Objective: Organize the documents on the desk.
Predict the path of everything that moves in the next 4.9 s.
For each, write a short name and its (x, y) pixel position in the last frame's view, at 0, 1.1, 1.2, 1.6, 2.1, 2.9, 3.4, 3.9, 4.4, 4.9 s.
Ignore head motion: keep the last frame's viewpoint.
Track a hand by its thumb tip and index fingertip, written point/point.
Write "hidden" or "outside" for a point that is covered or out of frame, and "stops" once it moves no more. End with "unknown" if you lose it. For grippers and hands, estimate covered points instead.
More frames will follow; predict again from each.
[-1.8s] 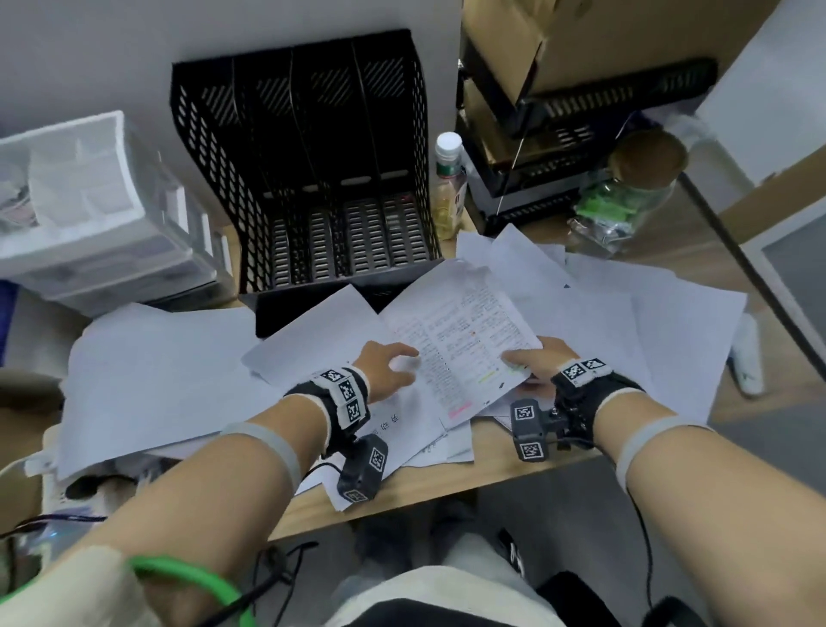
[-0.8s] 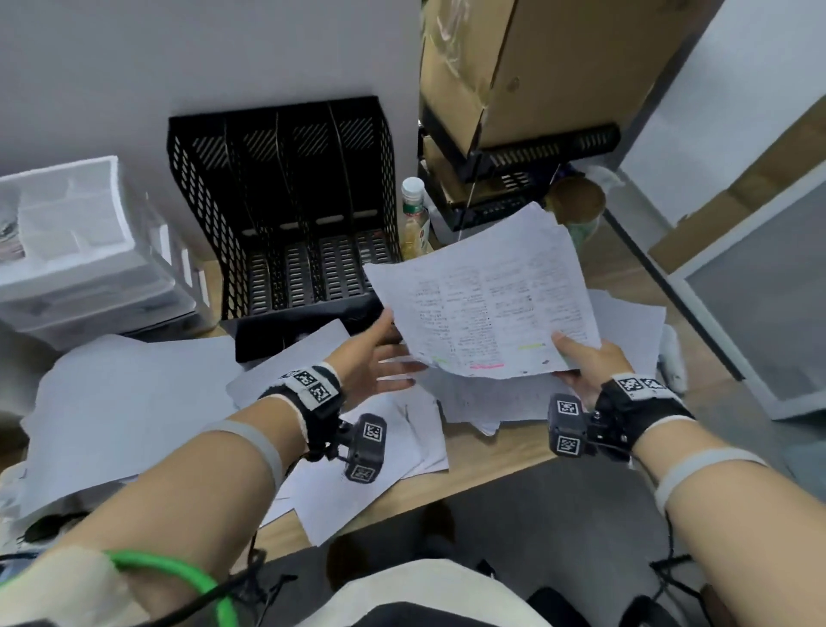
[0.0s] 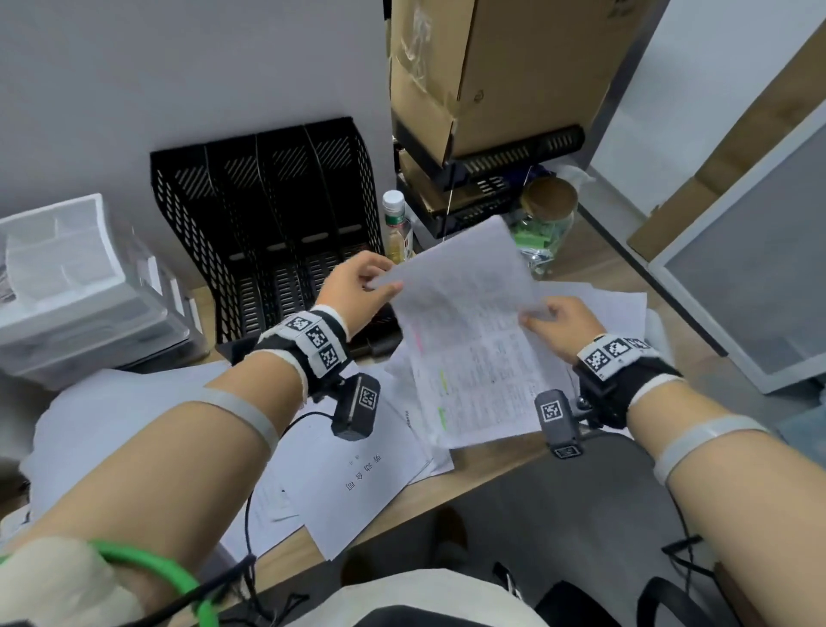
highlighted handwritten notes stack: (475, 336) (392, 281) (385, 279) (401, 279) (467, 360) (414, 380) (439, 362) (435, 359) (439, 358) (413, 366)
pile of loose printed sheets: (596, 317) (596, 317) (596, 317) (554, 317) (637, 301) (585, 310) (591, 356) (592, 375) (597, 363) (534, 314)
left hand: (403, 285)/(394, 273) (357, 313)/(348, 304) (352, 311)/(341, 305) (363, 315)/(350, 311) (423, 366)/(421, 361) (398, 379)/(397, 379) (405, 372)/(400, 367) (402, 371)/(397, 366) (405, 373)/(404, 367) (400, 368)/(395, 364)
right hand: (522, 315)/(523, 323) (503, 429)/(491, 367) (515, 404)/(495, 376) (572, 397)/(597, 375) (620, 381)/(622, 370) (501, 402)/(490, 402) (621, 426)/(621, 431) (596, 438)/(591, 449) (613, 415)/(615, 418) (472, 391)/(474, 323)

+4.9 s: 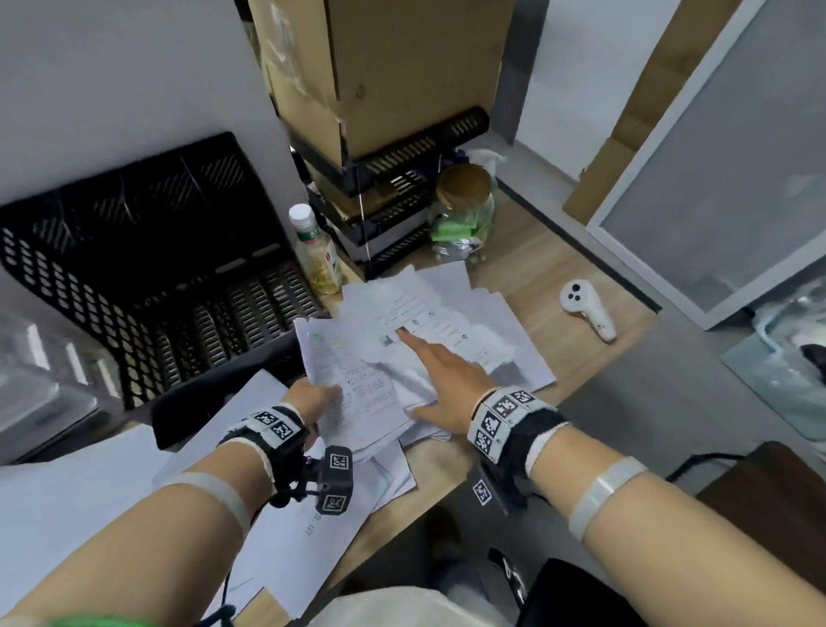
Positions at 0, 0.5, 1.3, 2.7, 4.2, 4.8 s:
highlighted handwritten notes stack: (355, 388) (336, 393) (335, 390) (285, 434) (374, 324) (353, 406)
white note sheets with blank backs: (71, 498) (71, 498) (71, 498) outside (150, 486) (165, 444)
pile of loose printed sheets: (439, 330) (421, 342) (436, 296) (215, 607) stops
left hand: (340, 393)/(337, 388) (316, 406)/(315, 402) (324, 401)/(323, 396) (89, 607)/(76, 547) (140, 501)/(127, 487) (155, 461)/(160, 456)
right hand: (413, 407)/(403, 335) (474, 393)/(486, 371) (442, 386)/(418, 349) (343, 404)/(349, 405) (408, 360)/(431, 356) (410, 357)/(405, 359)

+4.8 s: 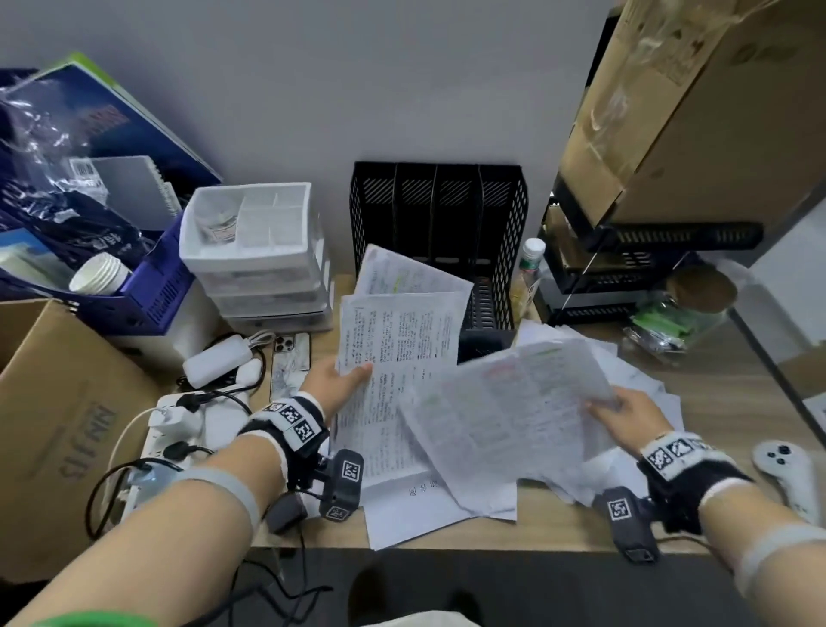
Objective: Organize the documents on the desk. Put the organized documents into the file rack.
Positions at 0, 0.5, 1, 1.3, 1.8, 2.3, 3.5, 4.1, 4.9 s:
highlighted handwritten notes stack: (510, 416) (449, 355) (442, 370) (434, 339) (440, 338) (431, 381) (383, 246) (373, 209) (417, 213)
left hand: (372, 364)/(371, 363) (417, 329)/(423, 339) (398, 341)/(391, 358) (356, 380)/(335, 355) (364, 346)/(359, 325) (378, 379)/(376, 367) (317, 313)/(336, 303) (356, 321)/(349, 276) (407, 321)/(392, 272)
right hand: (584, 406)/(578, 405) (499, 308)/(523, 305) (493, 319)/(489, 309) (510, 311)/(513, 302) (505, 365)/(506, 351) (482, 406)/(486, 400) (327, 208)/(367, 207) (385, 187)/(368, 162) (447, 179)/(431, 173)

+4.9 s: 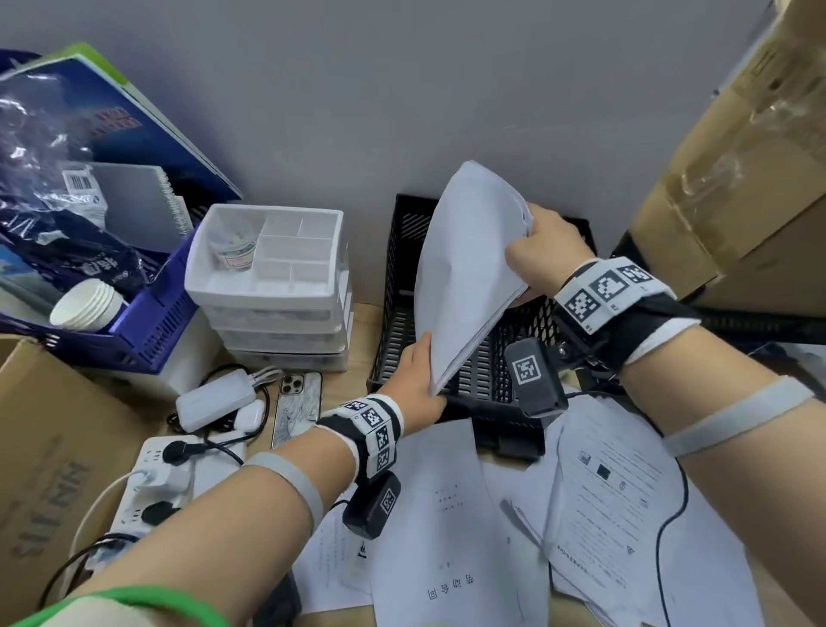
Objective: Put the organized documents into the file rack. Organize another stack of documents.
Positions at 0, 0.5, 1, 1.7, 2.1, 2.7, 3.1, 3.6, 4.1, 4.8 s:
highlighted handwritten notes stack: (467, 269) (412, 262) (398, 304) (414, 314) stops
contract with plain title page: (441, 530) (441, 530) (441, 530) (417, 547) (410, 552) (541, 490) (581, 544) (581, 544) (581, 544) (561, 514)
printed document with bold heading: hidden hidden hidden (497, 545) (497, 545) (416, 554) (419, 563) (425, 575) (453, 545) (658, 579)
left hand: (443, 398)/(429, 331) (387, 344)/(393, 321) (401, 351)/(384, 366) (373, 517)/(372, 514) (371, 508)/(380, 489) (342, 524)/(349, 515) (335, 557)/(350, 541) (342, 568)/(350, 569) (399, 453)/(423, 453) (531, 514)/(505, 481)
right hand: (522, 250)/(498, 234) (429, 276)/(423, 235) (391, 332)/(395, 301) (482, 589)/(501, 565) (467, 561)/(497, 545) (584, 525)/(586, 550) (530, 569)/(525, 579) (507, 593)/(513, 573) (516, 566)/(530, 515) outside

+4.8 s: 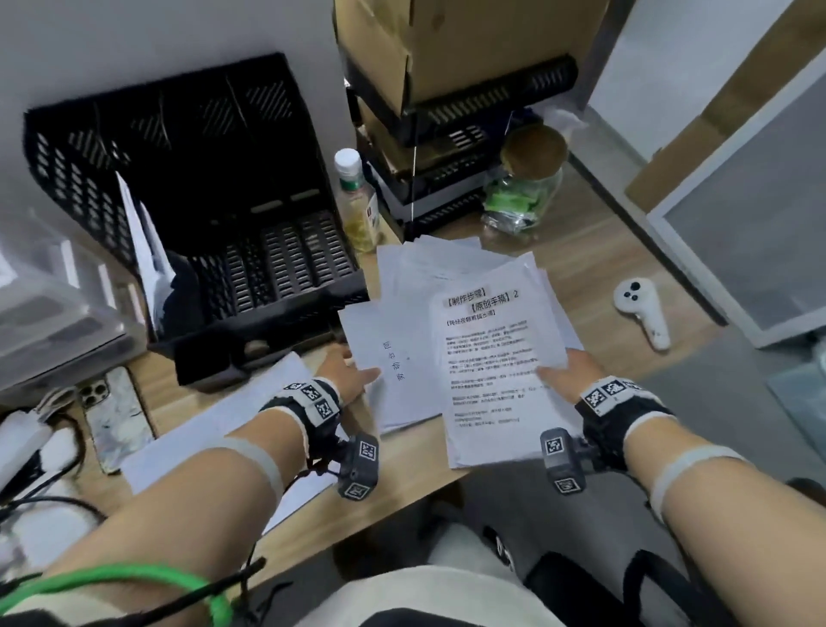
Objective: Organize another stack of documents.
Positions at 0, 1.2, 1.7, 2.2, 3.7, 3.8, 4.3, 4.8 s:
contract with plain title page: (398, 359) (328, 461) stops
printed document with bold heading: (501, 362) (534, 380) (453, 382) (426, 389) (428, 382) (423, 392) (417, 398) (409, 400)
pile of loose printed sheets: (432, 271) (432, 316) (504, 297) (485, 305) (482, 300) (478, 298) (460, 302) (445, 291)
left hand: (379, 373)/(355, 359) (400, 356)/(378, 330) (408, 361)/(404, 354) (450, 341)/(440, 343) (440, 345)/(438, 350) (459, 341)/(447, 354) (441, 369)/(431, 352) (430, 362)/(422, 355)
right hand: (541, 369)/(542, 374) (581, 397)/(567, 391) (512, 383)/(514, 374) (428, 395)/(429, 352) (467, 358)/(464, 336) (458, 359)/(451, 345) (494, 345)/(492, 350) (477, 377)/(480, 376)

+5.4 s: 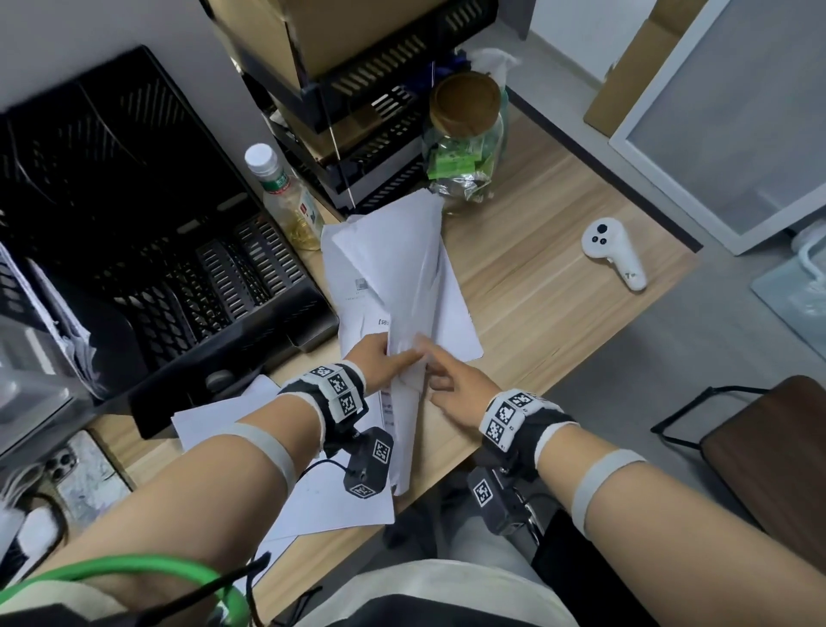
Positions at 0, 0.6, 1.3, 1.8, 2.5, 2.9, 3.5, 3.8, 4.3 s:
printed document with bold heading: (400, 394) (405, 384) (436, 380) (529, 306) (423, 345) (425, 344) (406, 309) (406, 311) (417, 311)
pile of loose printed sheets: (398, 278) (412, 270) (416, 258) (398, 298) (387, 251) (387, 251) (494, 261) (494, 262) (497, 268)
left hand: (431, 347)/(411, 360) (421, 356)/(416, 361) (389, 366)/(385, 342) (363, 353)/(342, 338) (415, 322)/(413, 311) (387, 341)/(391, 335) (373, 350)/(367, 335) (378, 348)/(372, 339) (375, 340)/(373, 336)
right hand: (428, 393)/(415, 337) (470, 344)/(469, 349) (491, 370)/(482, 373) (593, 320)/(575, 310) (431, 293)/(413, 298) (431, 285)/(419, 251) (486, 334)/(485, 319) (478, 336)/(486, 318) (493, 340)/(495, 336)

